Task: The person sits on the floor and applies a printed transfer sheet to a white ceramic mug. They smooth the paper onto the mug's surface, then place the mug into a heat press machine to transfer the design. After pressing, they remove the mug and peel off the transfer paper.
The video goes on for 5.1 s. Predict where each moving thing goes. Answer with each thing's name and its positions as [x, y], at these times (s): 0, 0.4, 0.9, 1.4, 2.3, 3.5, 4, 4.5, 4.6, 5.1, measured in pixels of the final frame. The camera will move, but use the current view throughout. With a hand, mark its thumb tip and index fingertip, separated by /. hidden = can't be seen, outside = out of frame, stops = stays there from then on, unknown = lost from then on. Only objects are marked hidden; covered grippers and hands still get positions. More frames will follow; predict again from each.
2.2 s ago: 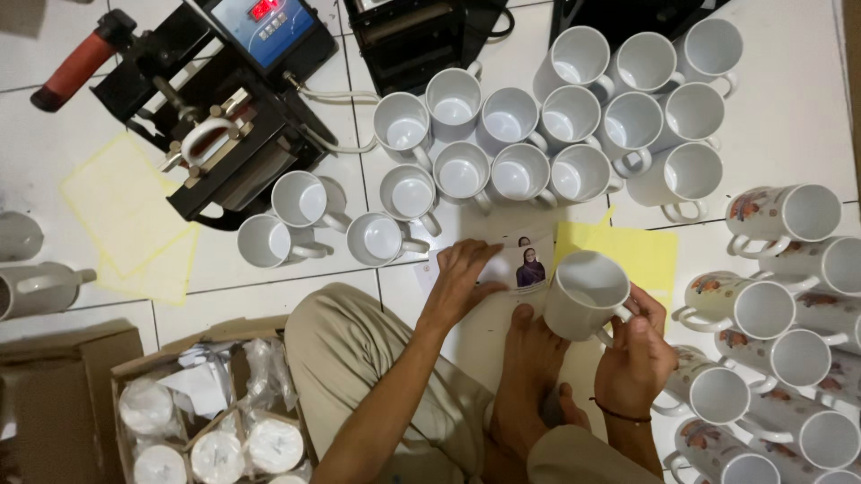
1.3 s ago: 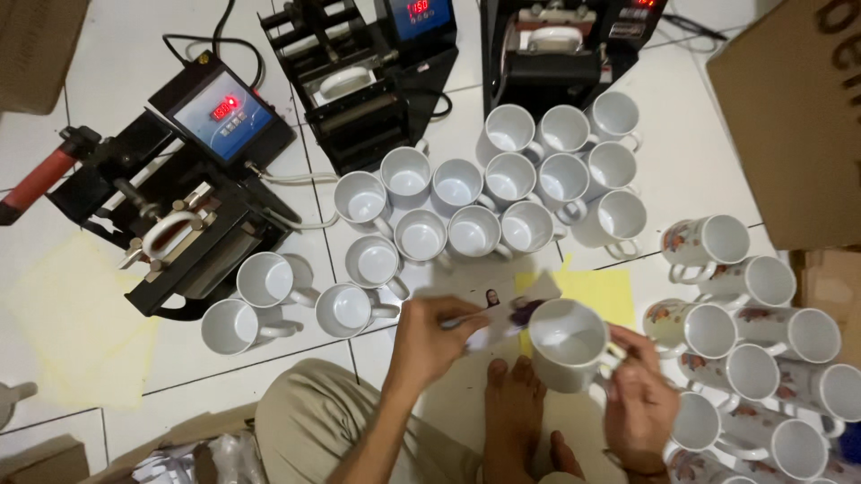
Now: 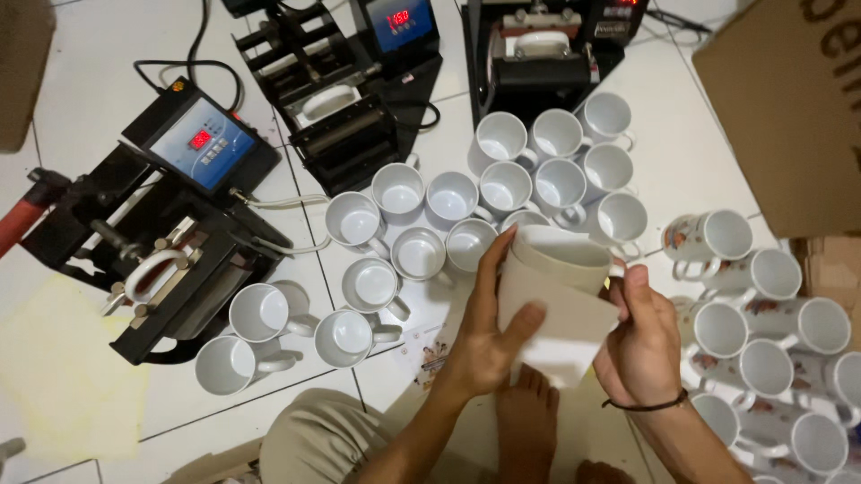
white ceramic mug: [554, 285] [537, 291] [544, 294] [541, 295] [533, 297] [514, 289] [488, 289] stops
printed transfer sheet: [554, 327] [542, 317] [542, 316] [539, 313] [528, 313] [510, 309] [469, 301] stops
left hand: [540, 309]/[514, 236] [528, 304]/[506, 240] [534, 305]/[513, 244] [535, 302]/[525, 255] [553, 330]/[538, 290] [534, 332]/[520, 291] [480, 319]/[493, 280] [485, 321]/[494, 270] [488, 319]/[495, 267] [490, 326]/[503, 286]
right hand: [647, 277]/[631, 329] [620, 279]/[607, 325] [628, 283]/[615, 335] [628, 287]/[613, 335] [619, 298]/[577, 284] [566, 310]/[579, 281] [504, 353]/[534, 295] [500, 352]/[530, 296] [503, 354]/[532, 295] [498, 351]/[531, 304]

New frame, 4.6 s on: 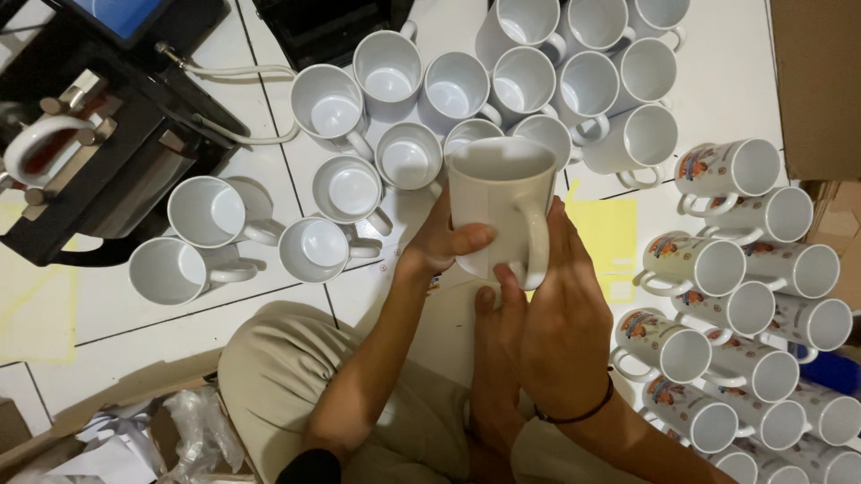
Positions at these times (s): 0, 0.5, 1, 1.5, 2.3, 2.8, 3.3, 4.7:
white ceramic mug: [499, 202] [497, 205] [520, 198] [513, 195] [545, 194] [539, 198] [548, 201] [573, 218]
printed transfer sheet: [474, 215] [472, 219] [500, 207] [491, 207] [539, 206] [532, 208] [540, 214] [560, 242]
left hand: [491, 239]/[501, 178] [489, 247]/[506, 202] [520, 229]/[536, 191] [509, 242]/[521, 179] [548, 224]/[545, 192] [570, 242]/[551, 206] [568, 256]/[549, 214] [597, 263]/[567, 198]
right hand: [508, 281]/[557, 214] [504, 277]/[557, 224] [522, 267]/[574, 210] [514, 270]/[562, 222] [542, 250]/[565, 199] [547, 260]/[568, 215] [548, 265]/[572, 226] [543, 293]/[557, 266]

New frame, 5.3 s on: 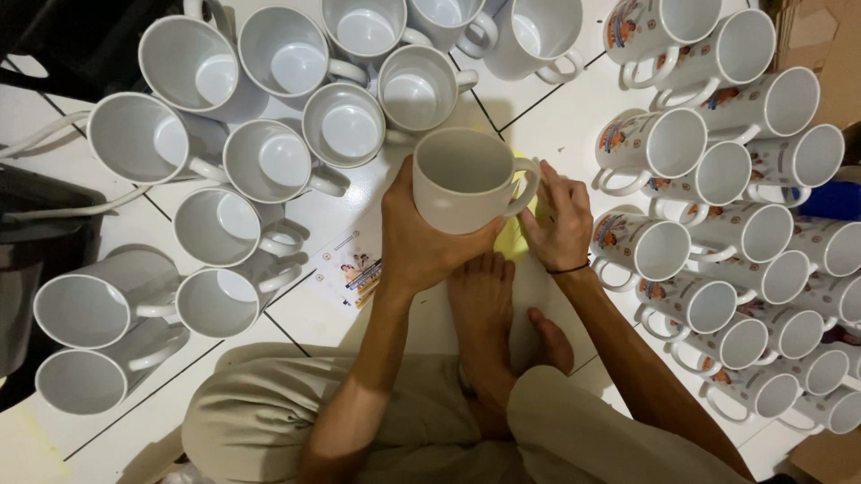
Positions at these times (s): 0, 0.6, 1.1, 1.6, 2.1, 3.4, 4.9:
white ceramic mug: [463, 180] [460, 180] [451, 182] [406, 182] [409, 195] [385, 195] [367, 186]
printed transfer sheet: [459, 212] [457, 212] [450, 211] [411, 209] [413, 220] [401, 237] [405, 236]
yellow tape backing sheet: [514, 208] [508, 220] [495, 240] [495, 240] [495, 240] [495, 240] [490, 214]
small strip of tape: hidden hidden [540, 177] [494, 236] [465, 240] [462, 228] hidden
left hand: [503, 233]/[454, 162] [499, 231]/[450, 164] [494, 233]/[448, 167] [456, 233]/[429, 181] [459, 251]/[433, 177] [444, 263]/[391, 177] [441, 266]/[362, 201]
right hand: [522, 206]/[546, 173] [521, 210]/[528, 180] [546, 178]/[548, 175] [513, 240]/[529, 210] [479, 235]/[494, 206] [452, 249]/[502, 158] [548, 210]/[559, 187]

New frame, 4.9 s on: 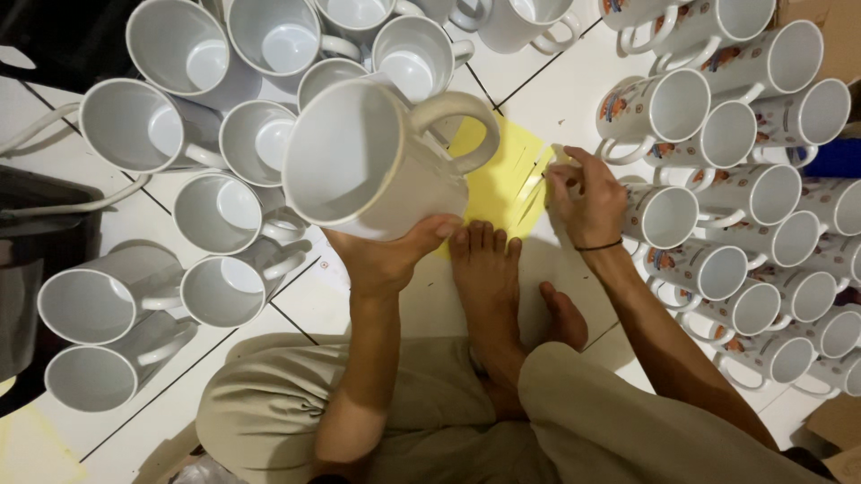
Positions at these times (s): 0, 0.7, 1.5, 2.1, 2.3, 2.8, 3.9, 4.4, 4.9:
white ceramic mug: [370, 159] [378, 164] [349, 267] [320, 426] [324, 428] [370, 375] [462, 314] [523, 277] [518, 253]
printed transfer sheet: [410, 208] [421, 205] [402, 221] [360, 376] [369, 381] [419, 318] [424, 243] [482, 244] [461, 260]
small strip of tape: [535, 177] [547, 175] [591, 154] [446, 382] [447, 382] [487, 327] hidden hidden hidden
left hand: [449, 237]/[365, 175] [455, 237]/[367, 168] [430, 359]/[362, 177] [235, 368]/[361, 333] [259, 361]/[362, 330] [311, 321]/[377, 288] [468, 321]/[429, 233] [524, 316]/[544, 215] [510, 322]/[516, 214]
right hand: [552, 183]/[563, 158] [549, 188]/[559, 177] [606, 167]/[627, 179] [509, 442]/[480, 420] [477, 437]/[460, 441] [500, 317]/[487, 308] [614, 375]/[568, 290] [572, 255]/[592, 244] [567, 223]/[601, 244]

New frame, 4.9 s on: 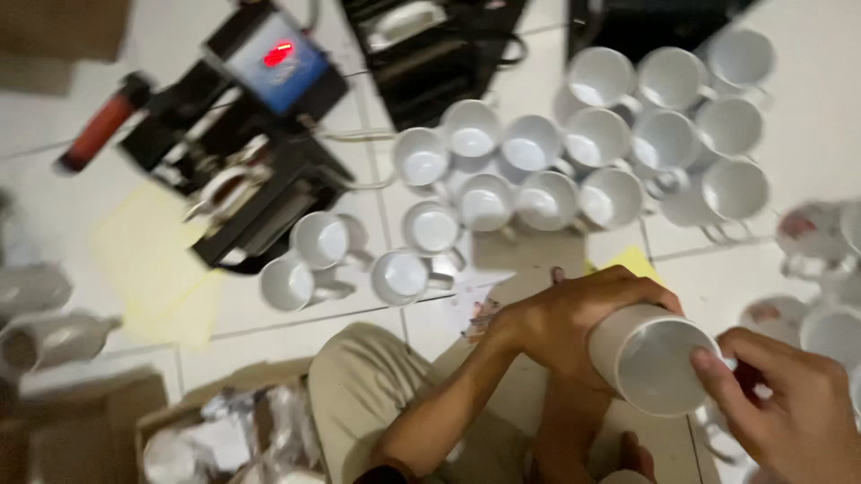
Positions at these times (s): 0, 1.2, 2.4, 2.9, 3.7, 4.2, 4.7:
white ceramic mug: [654, 359] [380, 184] [375, 211] stops
left hand: [627, 403]/[675, 324] [323, 352]/[310, 343] [320, 379]/[308, 363] outside outside outside outside
right hand: [704, 361]/[726, 395] [386, 165]/[396, 157] [441, 333]/[442, 342] outside [302, 461]/[280, 473] outside outside

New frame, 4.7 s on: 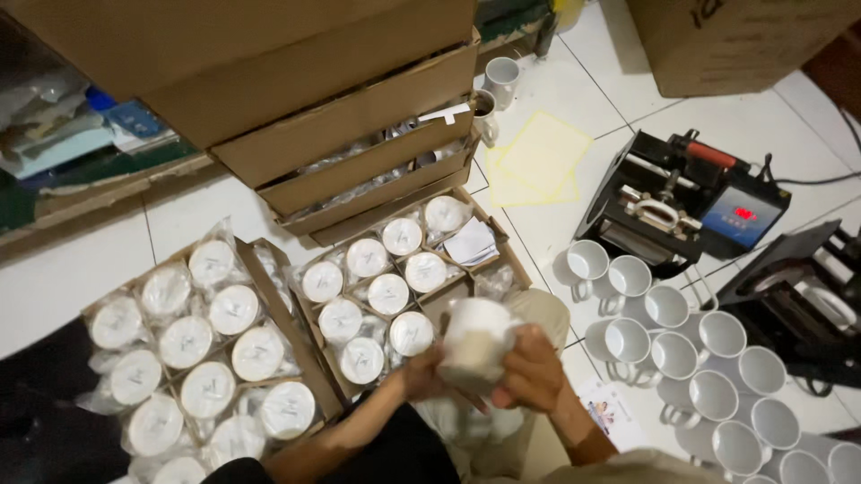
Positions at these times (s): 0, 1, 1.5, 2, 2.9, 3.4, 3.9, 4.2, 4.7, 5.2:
white ceramic mug: [475, 344] [566, 304] [624, 348] outside outside outside outside outside [673, 467] [696, 472]
clear plastic mug wrapper: [471, 352] [430, 278] [455, 314] [446, 300] stops
printed transfer sheet: [608, 414] [608, 414] [608, 414] [608, 414] [629, 424] [638, 424] [640, 428] [639, 427] [642, 427] [655, 424]
left hand: [450, 342]/[494, 356] [416, 281]/[415, 270] [479, 311]/[477, 315] [631, 446]/[641, 435] [645, 436]/[654, 434] [648, 425]/[662, 424] [650, 428]/[663, 429] [649, 427]/[663, 429] [652, 429]/[664, 431] [676, 427]/[675, 427]
right hand: [504, 399]/[523, 389] [623, 316]/[602, 319] [692, 373]/[663, 380] outside outside outside outside outside outside outside

